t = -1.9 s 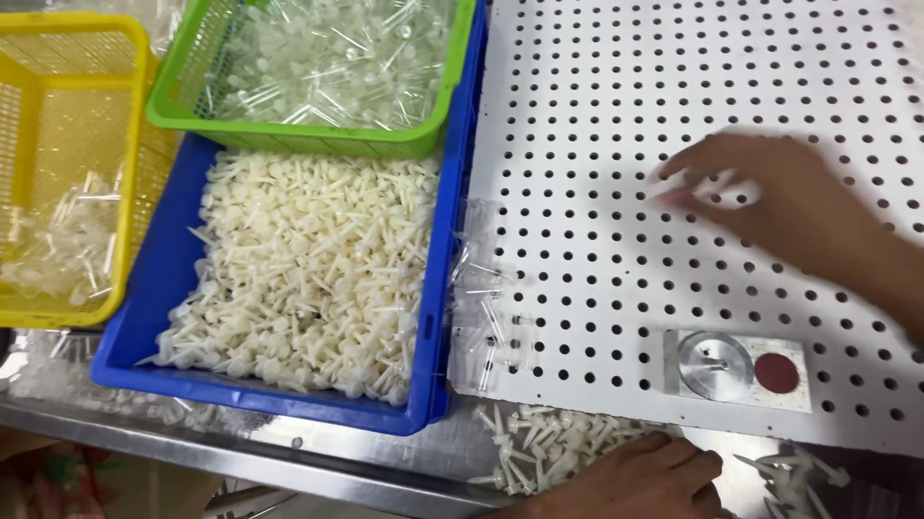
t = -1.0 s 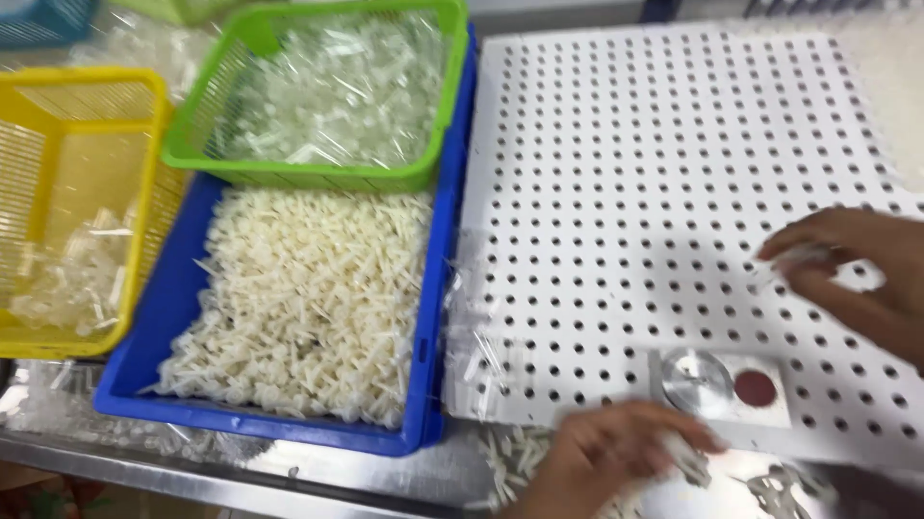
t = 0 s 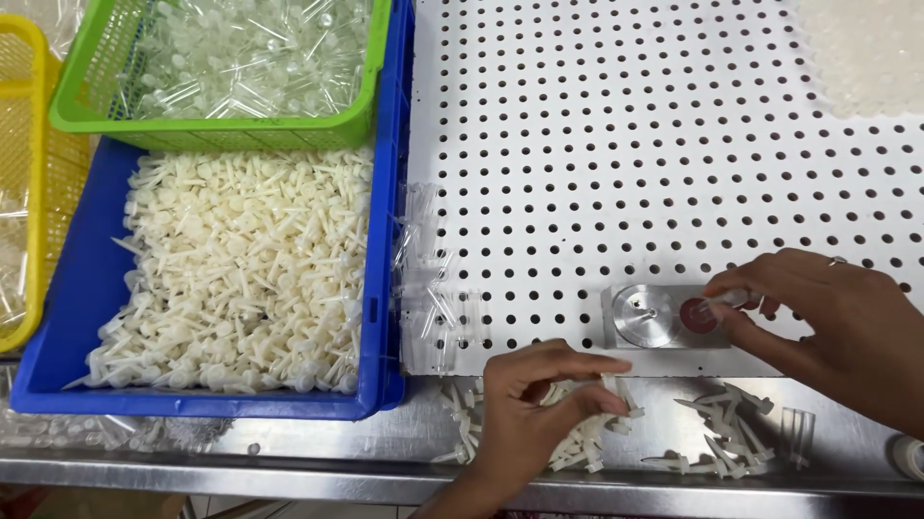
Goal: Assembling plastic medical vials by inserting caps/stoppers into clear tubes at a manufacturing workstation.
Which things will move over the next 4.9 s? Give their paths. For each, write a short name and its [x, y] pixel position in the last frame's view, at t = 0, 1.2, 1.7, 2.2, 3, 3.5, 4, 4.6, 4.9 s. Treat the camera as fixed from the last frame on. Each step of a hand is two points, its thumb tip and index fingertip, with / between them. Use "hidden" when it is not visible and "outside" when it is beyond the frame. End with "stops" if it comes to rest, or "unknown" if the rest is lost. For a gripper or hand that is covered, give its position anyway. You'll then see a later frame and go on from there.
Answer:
bunch of clear tubes: [430, 285] [430, 285] [430, 285] [430, 285] [419, 312] [522, 256] [592, 250] [593, 256] [580, 253]
clear plastic tube: [725, 301] [644, 364] hidden hidden hidden hidden hidden hidden hidden
white stemmed cap: [616, 386] [606, 365] hidden hidden hidden hidden hidden hidden hidden
left hand: [621, 401]/[622, 367] [599, 380]/[601, 364] [647, 448]/[654, 418] [646, 457]/[659, 433] [503, 371]/[443, 320] [559, 299]/[540, 230] [407, 253]/[418, 180] [480, 269]/[510, 198] [506, 286]/[445, 224]
right hand: [712, 324]/[716, 293] [648, 387]/[641, 351] [903, 247]/[883, 228] unknown

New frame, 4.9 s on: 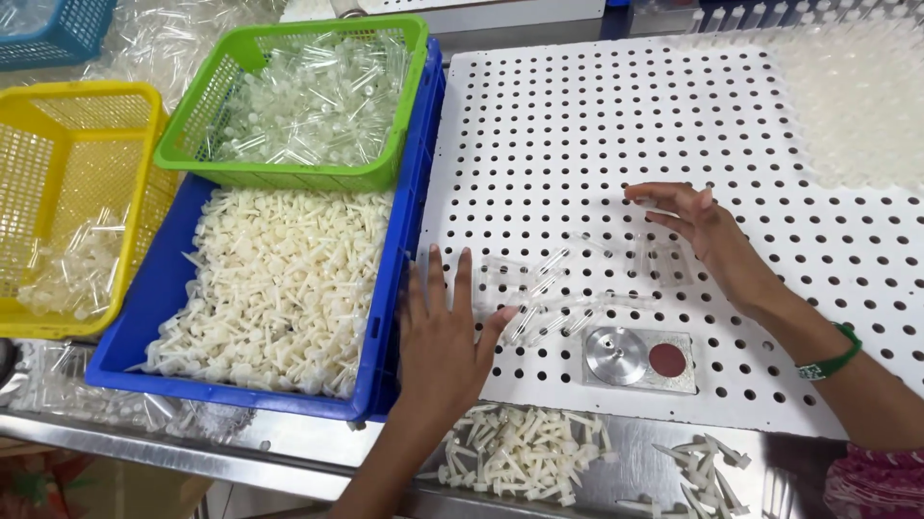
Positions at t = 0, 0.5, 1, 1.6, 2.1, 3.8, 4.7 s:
bunch of clear tubes: [577, 285] [626, 250] [616, 269] stops
clear plastic tube: hidden hidden hidden [698, 272] [752, 273] [735, 357] [688, 409]
white stemmed cap: hidden hidden hidden [657, 441] [651, 459] [605, 385] [621, 402]
left hand: [509, 308]/[461, 251] [604, 275]/[573, 223] [626, 443]/[610, 422] [655, 457]/[649, 433] [621, 475]/[630, 461] [617, 402]/[608, 367] [604, 399]/[615, 393]
right hand: [709, 196]/[632, 197] [695, 201]/[624, 200] [684, 219]/[670, 206] [691, 289]/[706, 264] [744, 289]/[757, 274] [729, 368]/[740, 344] [709, 436]/[700, 401]

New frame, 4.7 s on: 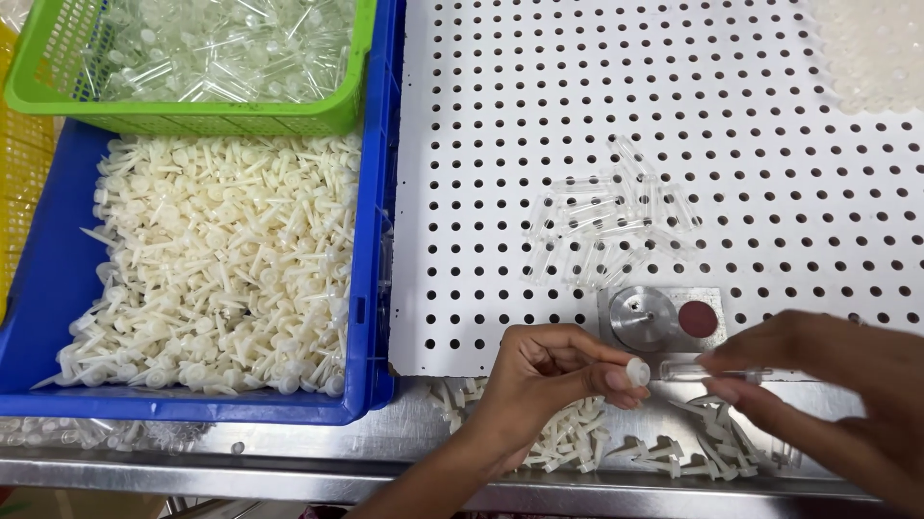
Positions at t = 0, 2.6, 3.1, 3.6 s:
white stemmed cap: hidden [630, 386] [567, 327] [587, 329]
left hand: [618, 372]/[628, 362] [648, 424]/[636, 369] [533, 317]/[579, 327] [566, 312]/[598, 330]

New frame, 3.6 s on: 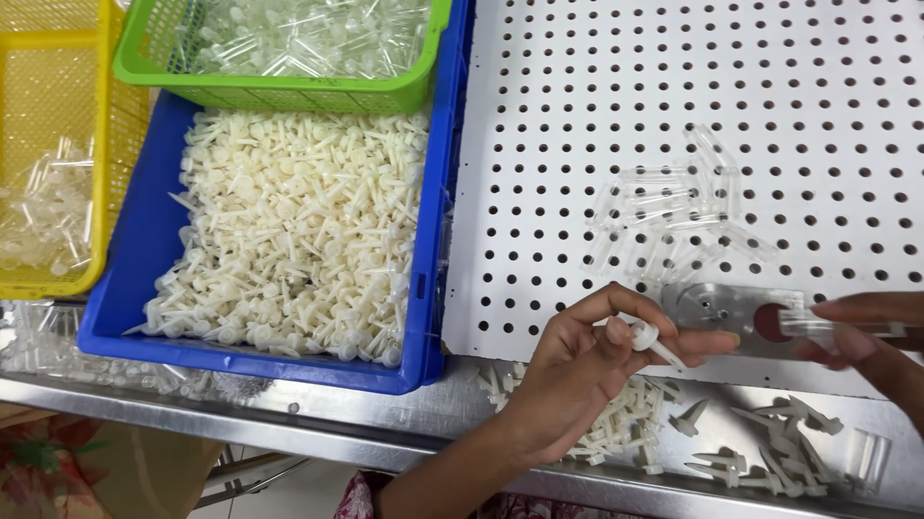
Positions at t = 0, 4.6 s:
left hand: [627, 321]/[660, 342] [719, 420]/[733, 395]

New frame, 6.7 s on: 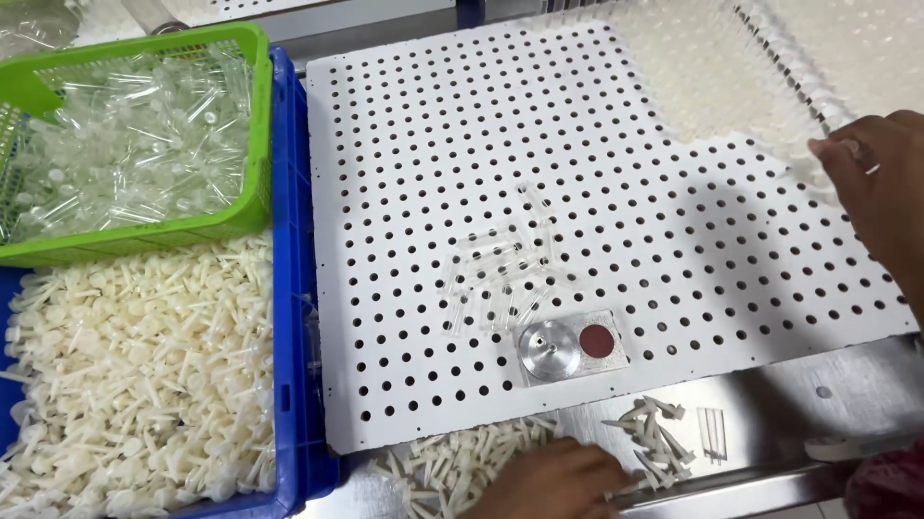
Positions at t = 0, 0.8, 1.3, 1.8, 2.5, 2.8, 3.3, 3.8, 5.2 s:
clear plastic tube: hidden [565, 238] [650, 267] [712, 289] [637, 330] [629, 333] [616, 378] [582, 390] hidden
white stemmed cap: hidden [603, 461] [542, 421] [527, 401] [534, 402] [553, 397] [550, 395] [546, 398] hidden
left hand: [614, 502]/[619, 475] [611, 474]/[614, 449] [548, 424]/[527, 382] [516, 389]/[530, 360] [521, 405]/[535, 402] [541, 400]/[560, 384] [533, 400]/[540, 391] [535, 407]/[541, 396] [605, 481]/[605, 467]
right hand: [815, 152]/[830, 158] [590, 261]/[558, 248] unknown

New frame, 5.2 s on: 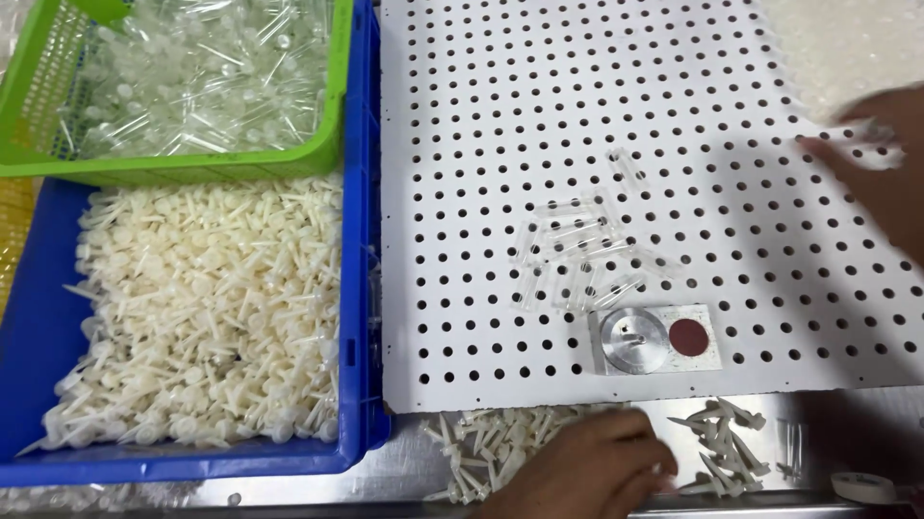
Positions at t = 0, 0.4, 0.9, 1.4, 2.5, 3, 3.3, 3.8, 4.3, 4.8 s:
clear plastic tube: [628, 170] [638, 188] [686, 259] [729, 323] hidden hidden hidden [799, 319] [813, 326] [779, 345]
white stemmed cap: hidden [654, 427] [611, 412] [604, 423] hidden hidden hidden hidden hidden hidden
white stemmed cap: hidden hidden hidden hidden hidden hidden hidden hidden [654, 426] [652, 456]
left hand: [653, 497]/[654, 482] [620, 466]/[619, 451] [581, 407]/[612, 394] [583, 410]/[609, 414] outside [395, 486]/[389, 461] outside [625, 484]/[636, 454] [638, 424]/[653, 423] [656, 482]/[652, 439]

